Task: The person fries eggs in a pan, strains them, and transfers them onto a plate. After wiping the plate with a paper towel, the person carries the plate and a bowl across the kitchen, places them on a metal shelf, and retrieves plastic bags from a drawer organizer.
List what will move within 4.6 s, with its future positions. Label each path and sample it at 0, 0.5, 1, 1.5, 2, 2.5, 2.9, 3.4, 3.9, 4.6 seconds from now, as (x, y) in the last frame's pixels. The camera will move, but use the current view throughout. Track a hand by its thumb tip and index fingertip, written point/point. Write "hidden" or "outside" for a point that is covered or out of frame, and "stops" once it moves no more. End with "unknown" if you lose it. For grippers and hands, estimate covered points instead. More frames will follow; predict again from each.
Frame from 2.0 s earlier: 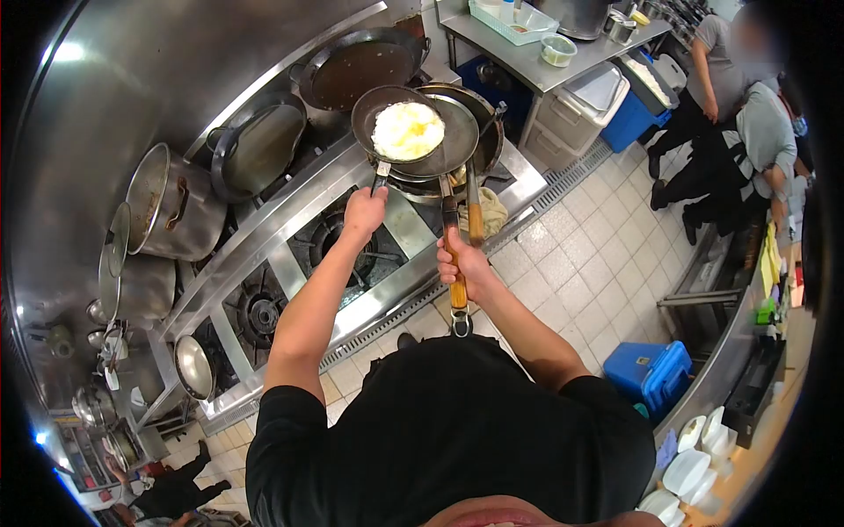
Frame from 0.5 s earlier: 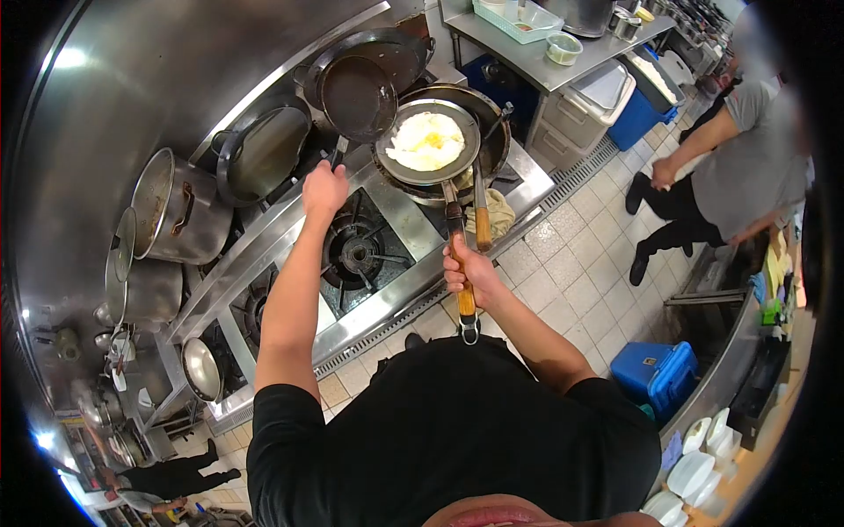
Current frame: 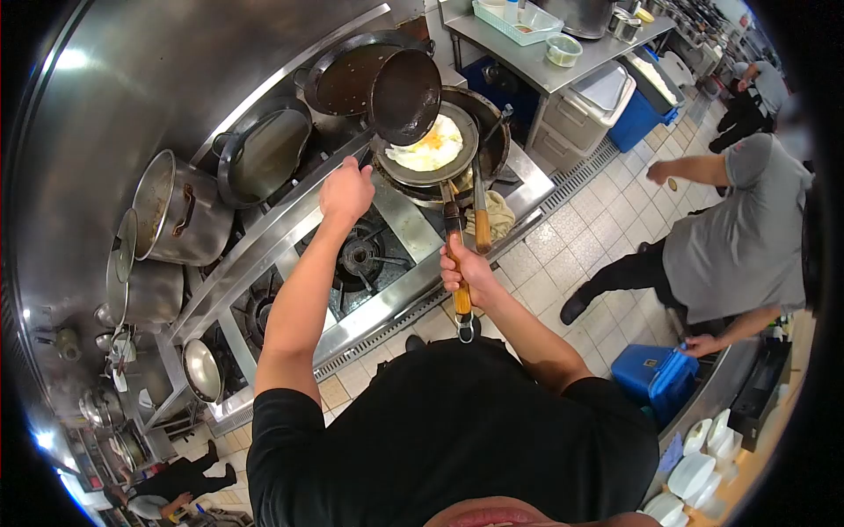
small black frying pan: (404, 97) (418, 83) (426, 84) (411, 84) (327, 225) (345, 253) stops
mesh strainer with wooden handle: (429, 142) (426, 142) (419, 135) (409, 142) (416, 145) (391, 145) (392, 142) (396, 145) (403, 141) hidden
fried eggs: (427, 145) (426, 142) (420, 137) (410, 146) (416, 148) (389, 148) (389, 146) (394, 148) (401, 143) hidden
left hand: (368, 169)/(351, 172) (366, 161)/(347, 164) (367, 170)/(351, 171) (368, 171)/(351, 174) (341, 299)/(341, 311) (359, 310)/(359, 319) (364, 307)/(364, 315) (364, 309)/(365, 317) (324, 331)/(327, 336) (339, 319)/(334, 313)

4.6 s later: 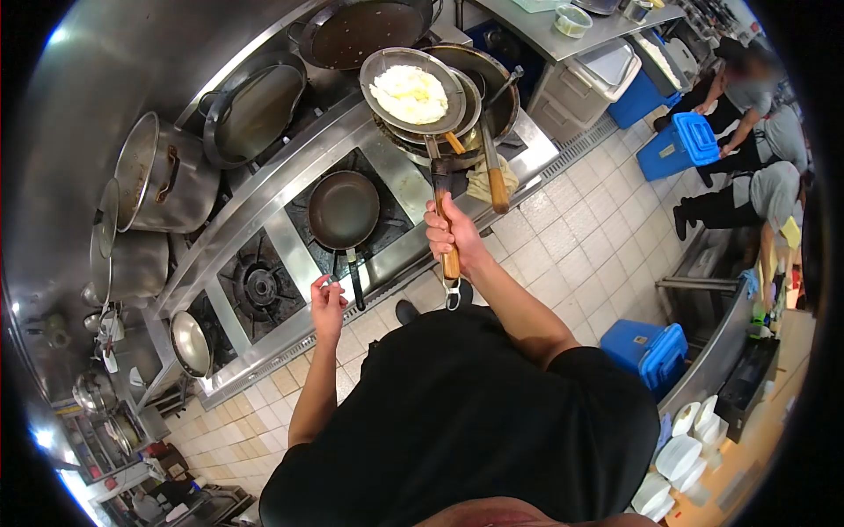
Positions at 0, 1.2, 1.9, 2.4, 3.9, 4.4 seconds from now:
left hand: (334, 284)/(328, 278) (342, 287)/(338, 280) (343, 290)/(338, 283) (362, 278)/(357, 270) (415, 215)/(416, 221) (400, 220)/(400, 223)

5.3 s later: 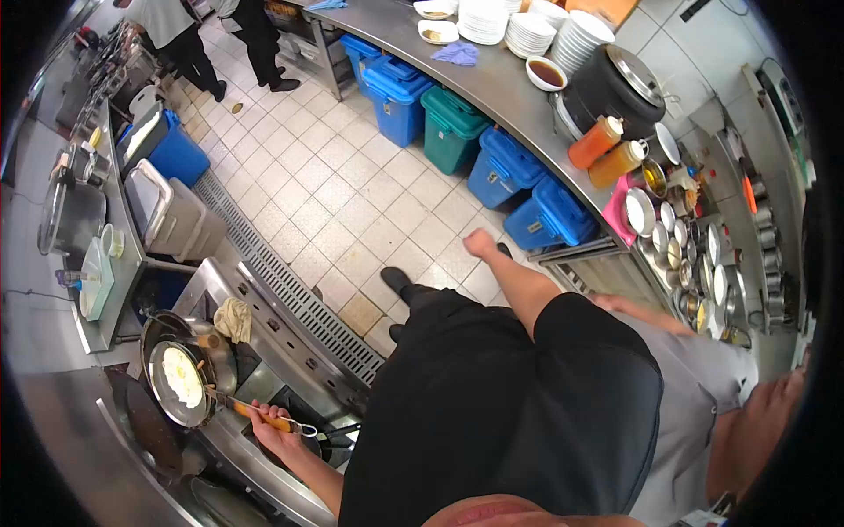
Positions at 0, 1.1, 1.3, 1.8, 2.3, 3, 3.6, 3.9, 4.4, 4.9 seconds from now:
mesh strainer with wooden handle: (179, 382) (166, 337) (168, 361) (167, 367) (168, 367) (146, 390) (134, 407) (130, 410) (120, 420) (118, 388)
fried eggs: (182, 377) (172, 335) (173, 357) (171, 363) (171, 364) (150, 384) (141, 389) (145, 378) (159, 378) (163, 320)
round white plate: (483, 8) (483, 8) (483, 8) (479, 12) outside (176, 262) (163, 366) (165, 373) (164, 374) (165, 316)
left hand: (245, 410)/(254, 403) (236, 383)/(245, 385) (247, 404)/(256, 412) (250, 406)/(257, 413) (250, 404)/(256, 409) (225, 400)/(235, 399) (223, 390)/(234, 396) (217, 397)/(228, 407) (213, 419)/(221, 429) (214, 438)/(193, 443)
right hand: (466, 239)/(472, 240) (495, 27)/(495, 27) (500, 23)/(498, 26) (497, 13)/(496, 16) outside (164, 224)/(166, 232) (143, 335)/(149, 346) (142, 340)/(147, 352) (142, 338)/(145, 354) (145, 279)/(150, 297)

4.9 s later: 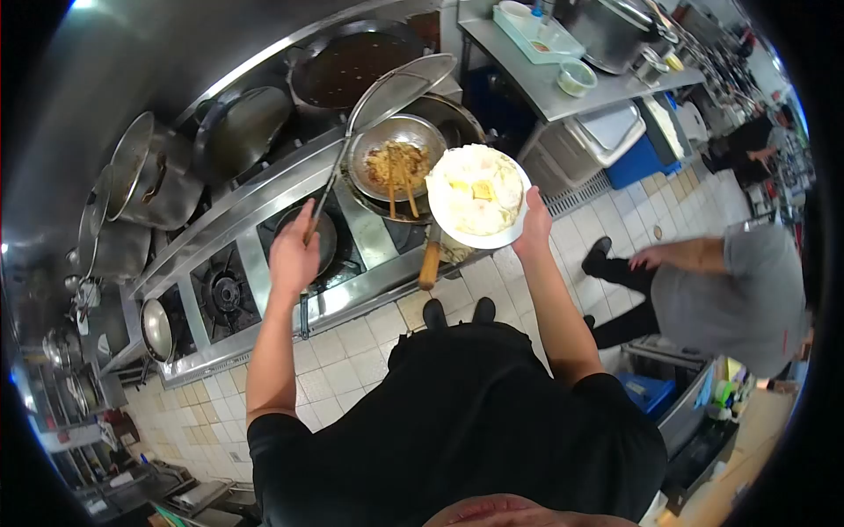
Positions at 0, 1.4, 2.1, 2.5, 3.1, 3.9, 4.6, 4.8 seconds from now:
mesh strainer with wooden handle: (401, 91) (442, 164) (469, 157) hidden hidden hidden hidden hidden
fried eggs: (476, 190) (607, 288) (622, 398) (627, 445) (642, 462) (665, 436) stops
round white plate: (480, 198) (603, 288) (622, 396) (627, 445) (642, 463) (664, 436) stops
left hand: (314, 237)/(311, 201) (484, 213)/(468, 198) (541, 199)/(508, 189) (550, 223)/(538, 226) (651, 452)/(648, 454) (674, 422)/(671, 424) (678, 419)/(671, 418) (680, 412)/(672, 412)
right hand: (533, 186)/(509, 178) (637, 296)/(628, 282) (637, 426)/(638, 408) (626, 475)/(632, 461) (632, 486)/(637, 476) (655, 501)/(649, 503) (657, 506)/(653, 506) (654, 510)/(651, 509)

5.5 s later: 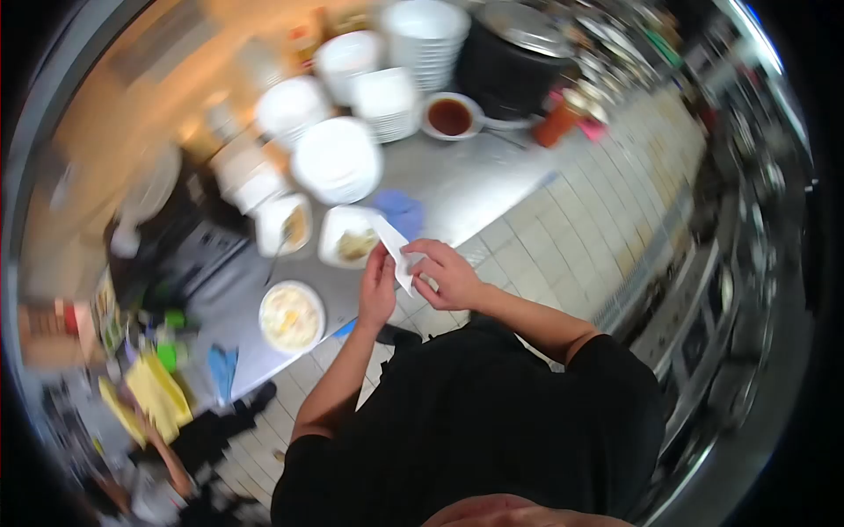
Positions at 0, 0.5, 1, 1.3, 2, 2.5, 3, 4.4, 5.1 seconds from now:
white paper towel: (394, 252) (629, 237) (560, 222) (637, 160) hidden hidden hidden (680, 114) (687, 179)
square white bowl: hidden hidden hidden hidden (652, 16) (652, 16) (652, 16) (673, 50) (677, 100)
left hand: (390, 260)/(389, 243) (598, 233)/(597, 230) (550, 213)/(545, 214) (627, 160)/(622, 160) (635, 147)/(630, 151) (645, 109)/(643, 113) (657, 73)/(656, 77) (676, 119)/(675, 123) (685, 184)/(681, 188)
right hand: (420, 278)/(423, 271) (637, 250)/(634, 246) (632, 290)/(631, 292) (658, 253)/(655, 256) (674, 109)/(671, 110) (693, 122)/(691, 124) (670, 34)/(668, 35) (676, 50)/(674, 53) (675, 91)/(672, 97)

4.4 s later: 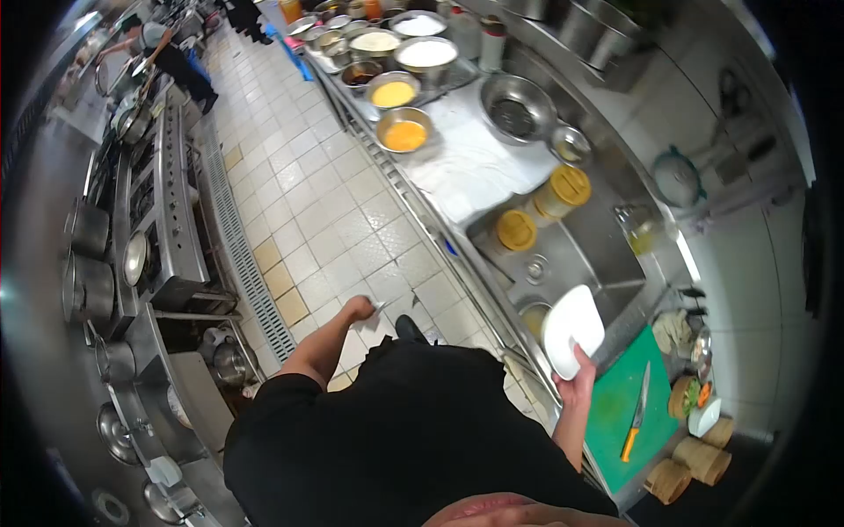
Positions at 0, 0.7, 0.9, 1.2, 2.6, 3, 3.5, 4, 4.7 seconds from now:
white paper towel: (373, 314) (251, 242) (230, 244) (211, 161) outside outside outside stops
square white bowl: (574, 331) (290, 100) (249, 72) (234, 57) outside stops
left hand: (371, 311)/(367, 311) (248, 242)/(250, 240) (226, 237)/(228, 236) (207, 159)/(210, 158) outside outside outside stops
right hand: (581, 344)/(568, 341) (300, 89)/(300, 98) (257, 63)/(257, 72) (241, 49)/(241, 57) outside outside outside outside outside

